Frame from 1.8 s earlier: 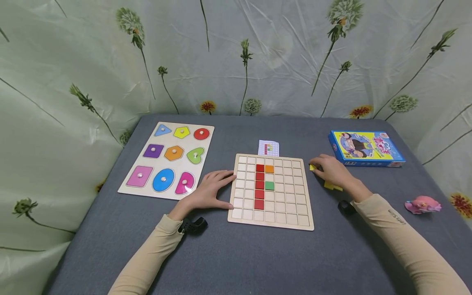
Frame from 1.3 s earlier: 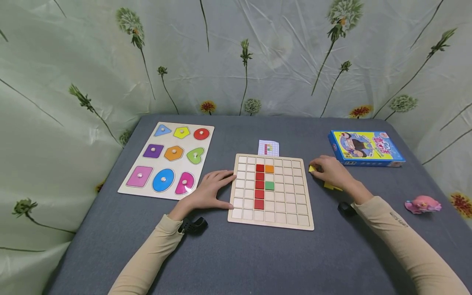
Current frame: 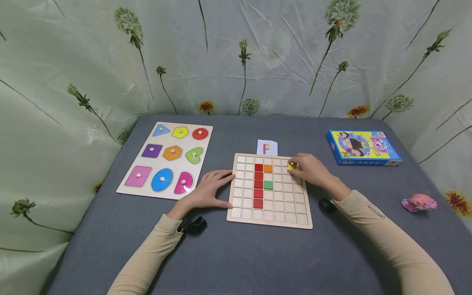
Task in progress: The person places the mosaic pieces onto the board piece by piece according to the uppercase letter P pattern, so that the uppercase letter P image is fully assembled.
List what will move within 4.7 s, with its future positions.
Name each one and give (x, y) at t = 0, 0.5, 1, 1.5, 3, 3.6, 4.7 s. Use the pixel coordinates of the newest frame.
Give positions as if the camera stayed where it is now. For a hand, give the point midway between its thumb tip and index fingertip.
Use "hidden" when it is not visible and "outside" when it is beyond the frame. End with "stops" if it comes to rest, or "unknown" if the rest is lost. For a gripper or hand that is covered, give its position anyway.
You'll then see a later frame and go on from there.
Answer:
yellow square mosaic tile: (291, 166) (283, 168) (279, 168) stops
right hand: (287, 168) (280, 170) (276, 170) (274, 170) (297, 167) (311, 169) (325, 182)

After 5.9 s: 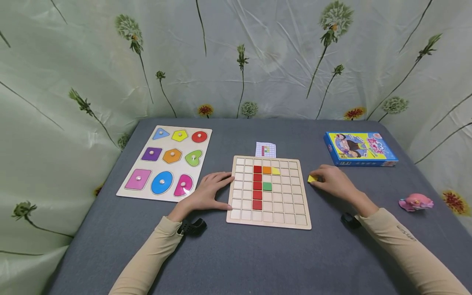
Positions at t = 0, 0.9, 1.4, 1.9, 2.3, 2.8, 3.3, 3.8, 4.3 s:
yellow square mosaic tile: (312, 179) (298, 178) (288, 178) (284, 178) (279, 179) stops
right hand: (310, 180) (295, 179) (284, 179) (281, 180) (276, 181) (273, 181) (275, 180) (286, 179) (300, 179)

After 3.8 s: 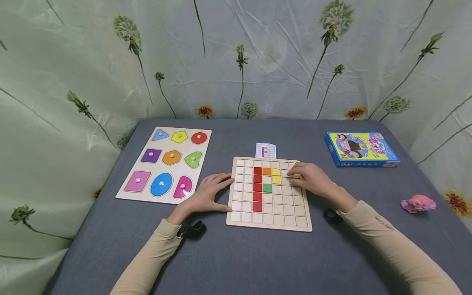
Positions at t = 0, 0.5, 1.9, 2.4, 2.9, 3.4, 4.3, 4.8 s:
yellow square mosaic tile: hidden hidden (334, 187) (334, 189) (335, 190) (333, 192) (332, 191) (325, 190)
right hand: (287, 180) (300, 180) (333, 186) (333, 190) (331, 191) (333, 194) (328, 194) (320, 193)

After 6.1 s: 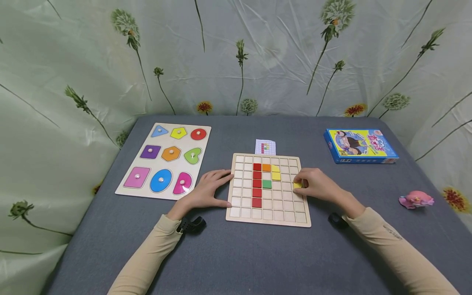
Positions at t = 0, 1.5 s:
yellow square mosaic tile: (298, 185) (276, 185)
right hand: (293, 189) (271, 188)

